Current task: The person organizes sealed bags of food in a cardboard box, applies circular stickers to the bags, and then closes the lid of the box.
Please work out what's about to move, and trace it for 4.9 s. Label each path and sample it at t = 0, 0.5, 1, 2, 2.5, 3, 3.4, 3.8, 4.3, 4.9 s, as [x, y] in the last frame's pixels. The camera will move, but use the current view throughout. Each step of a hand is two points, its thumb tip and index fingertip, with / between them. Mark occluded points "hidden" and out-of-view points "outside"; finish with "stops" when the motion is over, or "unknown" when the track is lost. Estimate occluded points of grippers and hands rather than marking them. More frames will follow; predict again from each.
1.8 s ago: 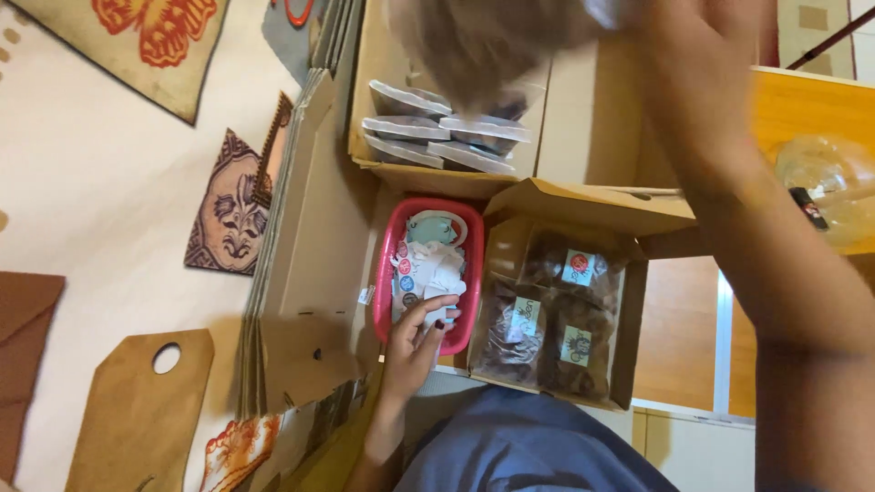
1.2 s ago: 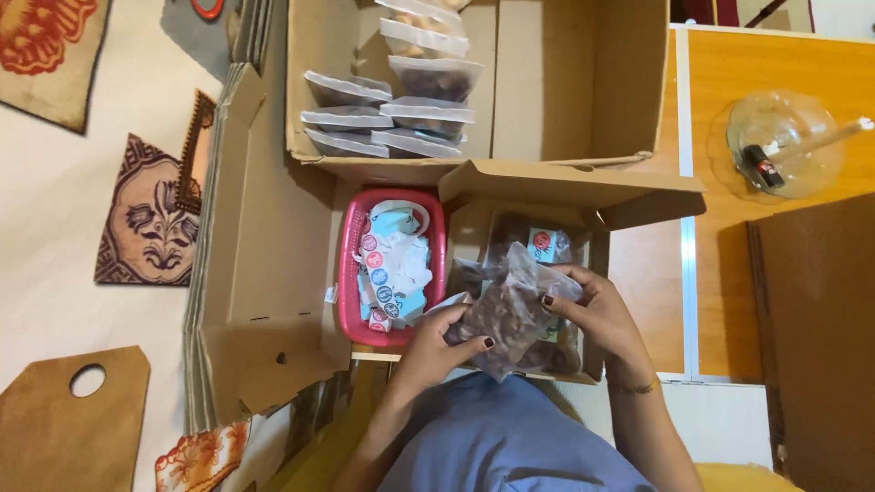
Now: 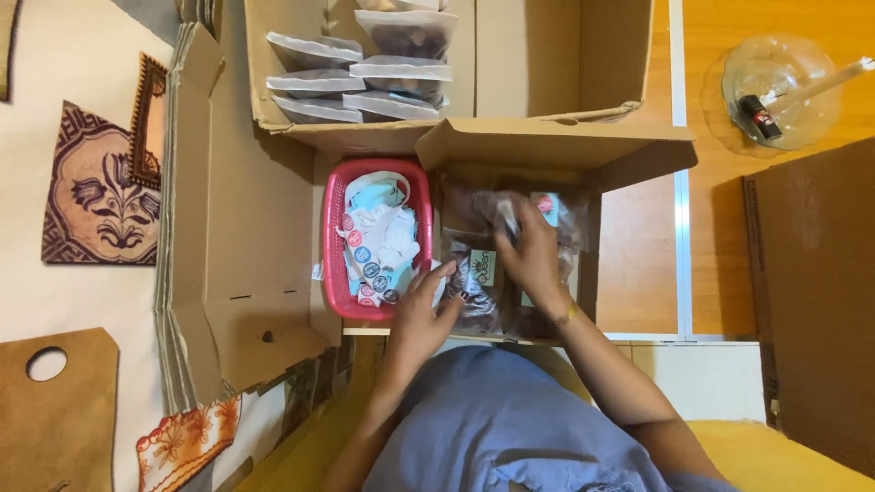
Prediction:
strip of round stickers: [365, 260] [370, 267] [382, 280] [418, 265] [404, 272] [406, 275] [411, 261] [430, 248] [425, 253] [435, 240]
left hand: [457, 296]/[451, 261] [448, 286]/[444, 260] [458, 280]/[454, 260] [479, 280]/[488, 254] [464, 254]/[481, 243] [469, 244]/[480, 235] [463, 263]/[478, 254] [471, 278]/[480, 265] [464, 289]/[449, 226] [472, 326]/[459, 244]
right hand: [496, 228]/[503, 203] [471, 277]/[461, 232] [449, 251]/[457, 198] [559, 241]/[541, 209] [492, 316]/[503, 284] [473, 298]/[478, 256] [506, 303]/[510, 290] [460, 233]/[470, 191] [488, 256]/[485, 233] [474, 294]/[469, 282]

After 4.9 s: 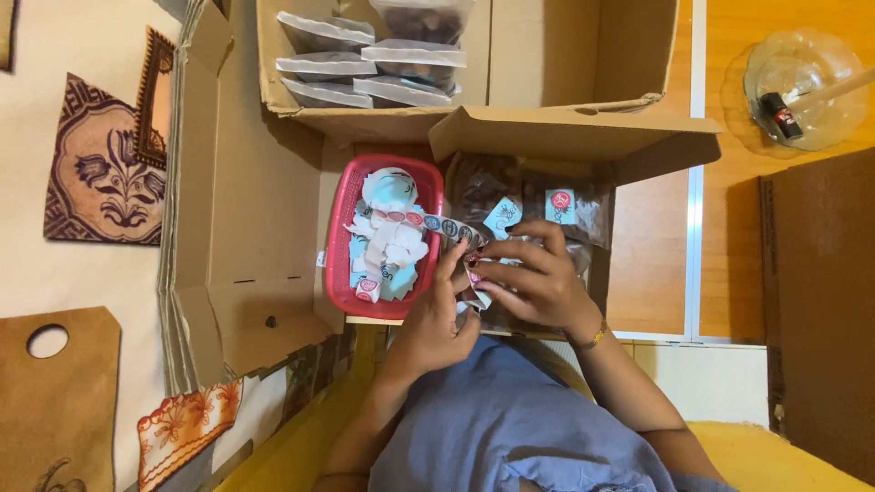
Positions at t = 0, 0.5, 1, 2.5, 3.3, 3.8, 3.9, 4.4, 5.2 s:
strip of round stickers: [440, 227] [433, 244] [434, 243] [437, 238] [386, 249] [369, 264] [390, 252] stops
round pink sticker: hidden hidden hidden [456, 264] [490, 228] [512, 206] stops
left hand: [475, 316]/[464, 231] [458, 318]/[453, 235] [451, 327]/[458, 247] [454, 328]/[465, 252] [364, 305]/[347, 256] [331, 294]/[323, 257] [336, 264]/[341, 246] [469, 196]/[448, 161] [489, 201]/[481, 161]
right hand: [478, 283]/[474, 271] [473, 288]/[465, 283] [492, 240]/[482, 229] [469, 268]/[466, 268] [484, 235]/[483, 205] [619, 210]/[604, 213] [641, 209]/[631, 208] [589, 205]/[603, 179] [595, 203]/[640, 164]

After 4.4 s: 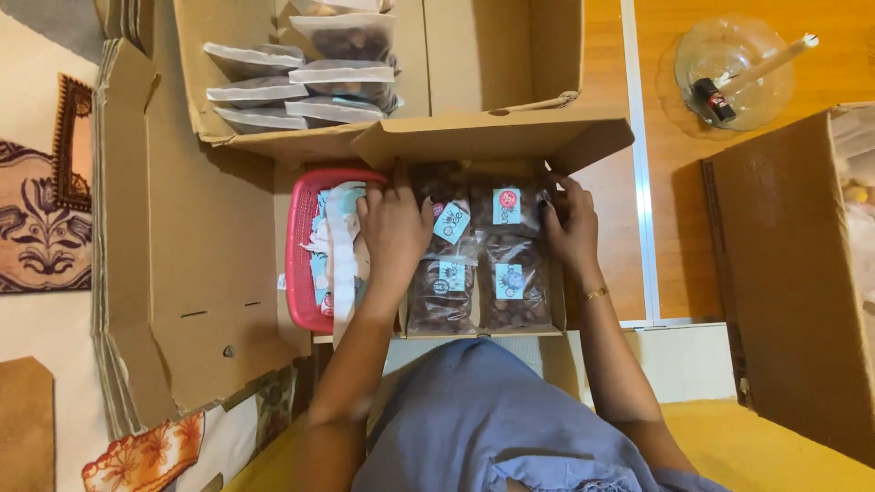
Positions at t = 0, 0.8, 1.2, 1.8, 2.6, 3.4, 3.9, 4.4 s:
clear bag of brown food: [444, 215] [444, 215] [448, 202] [475, 246] stops
small lidded cardboard box: [483, 243] [484, 246] [484, 246] [504, 250] [510, 246] [509, 267] [508, 273] [515, 266]
left hand: [424, 205]/[400, 172] [443, 208]/[433, 170] [455, 217]/[448, 195] [415, 203]/[409, 188] [416, 135]/[414, 156] [441, 203]/[424, 204] [465, 246]/[416, 215] [459, 252]/[437, 210]
right hand: [543, 203]/[554, 176] [550, 201]/[587, 159] [556, 191]/[569, 163] [603, 167]/[586, 161] [615, 152]/[612, 130] [599, 210]/[594, 177] [574, 254]/[589, 192] [572, 268]/[602, 194]

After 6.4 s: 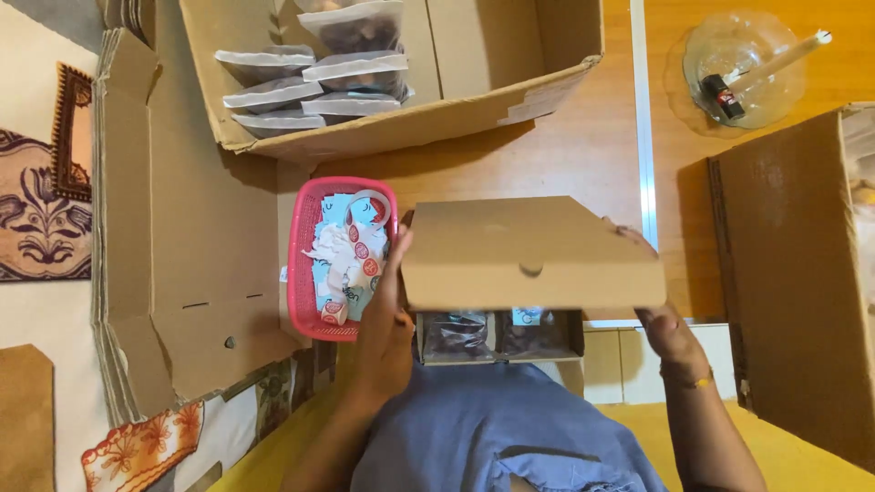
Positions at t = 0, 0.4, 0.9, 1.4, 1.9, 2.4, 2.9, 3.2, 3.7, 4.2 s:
small lidded cardboard box: [509, 267] [499, 269] [486, 248] [493, 245] [504, 242] [495, 228] [491, 225] [493, 222] [496, 219] [500, 216]
left hand: [406, 306]/[408, 218] [413, 335]/[404, 275] [417, 325]/[406, 280] [431, 330]/[418, 283] [448, 332]/[435, 287] [445, 319]/[438, 280] [449, 315]/[440, 281] [449, 310]/[441, 275] [468, 316]/[449, 272] [460, 302]/[451, 256]
right hand: [660, 313]/[607, 234] [581, 348]/[586, 266] [548, 323]/[567, 254] [556, 318]/[572, 252] [569, 313]/[581, 250] [571, 294]/[561, 249] [557, 297]/[553, 250] [509, 279]/[499, 225] [443, 243]/[436, 200] [584, 314]/[579, 316]

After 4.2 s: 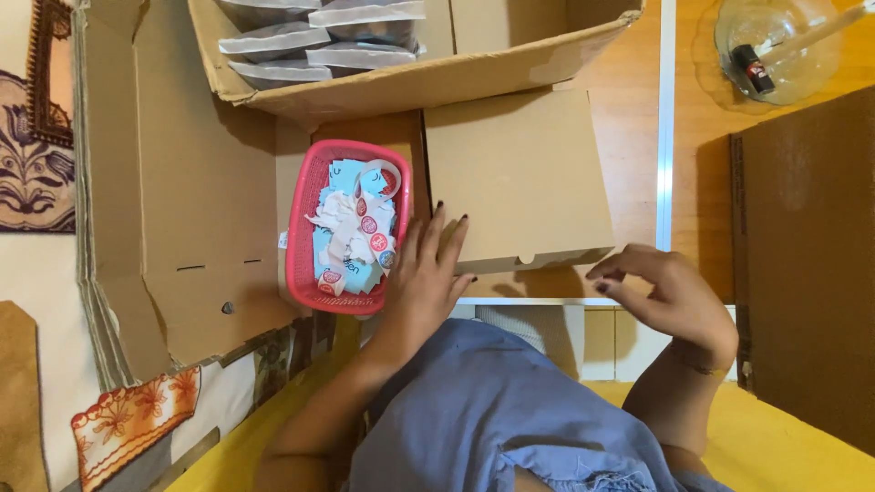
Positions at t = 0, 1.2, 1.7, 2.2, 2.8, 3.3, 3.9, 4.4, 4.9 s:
clear bag of brown food: hidden [475, 185] [505, 218] [491, 196] [469, 185] [469, 185] hidden hidden hidden
small lidded cardboard box: [517, 180] [507, 193] [511, 195] [506, 191] [505, 186] [509, 186] [519, 180] [512, 178] [498, 175]
round pink sticker: hidden [463, 176] [499, 216] hidden hidden hidden hidden hidden hidden
left hand: [470, 270]/[464, 221] [444, 142]/[441, 109] [447, 161]/[444, 123] [447, 147]/[442, 108] [447, 151]/[440, 113] [449, 154]/[443, 116] [452, 178]/[447, 144] [453, 258]/[453, 225] [448, 264]/[450, 238]
right hand: [602, 284]/[595, 287] [507, 185]/[506, 182] [507, 211]/[518, 197] [512, 161]/[513, 160] [532, 164]/[527, 158] [530, 191]/[523, 174] [469, 219]/[454, 199] [589, 288]/[601, 277] [548, 258]/[559, 210]

